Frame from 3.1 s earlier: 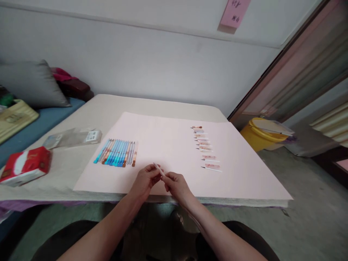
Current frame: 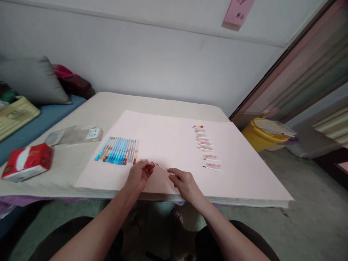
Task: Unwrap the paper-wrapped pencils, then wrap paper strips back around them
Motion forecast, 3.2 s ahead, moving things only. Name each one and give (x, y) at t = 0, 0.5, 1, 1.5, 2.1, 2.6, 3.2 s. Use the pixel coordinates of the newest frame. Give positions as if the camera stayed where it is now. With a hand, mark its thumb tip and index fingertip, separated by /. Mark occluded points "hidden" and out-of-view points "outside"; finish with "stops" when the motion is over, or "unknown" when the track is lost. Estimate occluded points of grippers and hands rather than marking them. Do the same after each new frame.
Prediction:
thin white pencil: (164, 169) (164, 170) (163, 174) (155, 170) (166, 180) (160, 174) (158, 162)
pink paper strip wrapper: (150, 163) (160, 170) (162, 174) (153, 170) (166, 177) (161, 172) (158, 163)
left hand: (149, 160)/(149, 162) (164, 172)/(164, 172) (163, 171)/(164, 174) (154, 168)/(154, 170) (168, 178)/(168, 179) (166, 172)/(165, 174) (161, 168)/(160, 166)
right hand: (171, 175)/(166, 172) (171, 174)/(165, 177) (169, 178)/(162, 178) (170, 177)/(164, 177) (167, 174)/(166, 175) (165, 177)/(159, 175) (161, 166)/(158, 165)

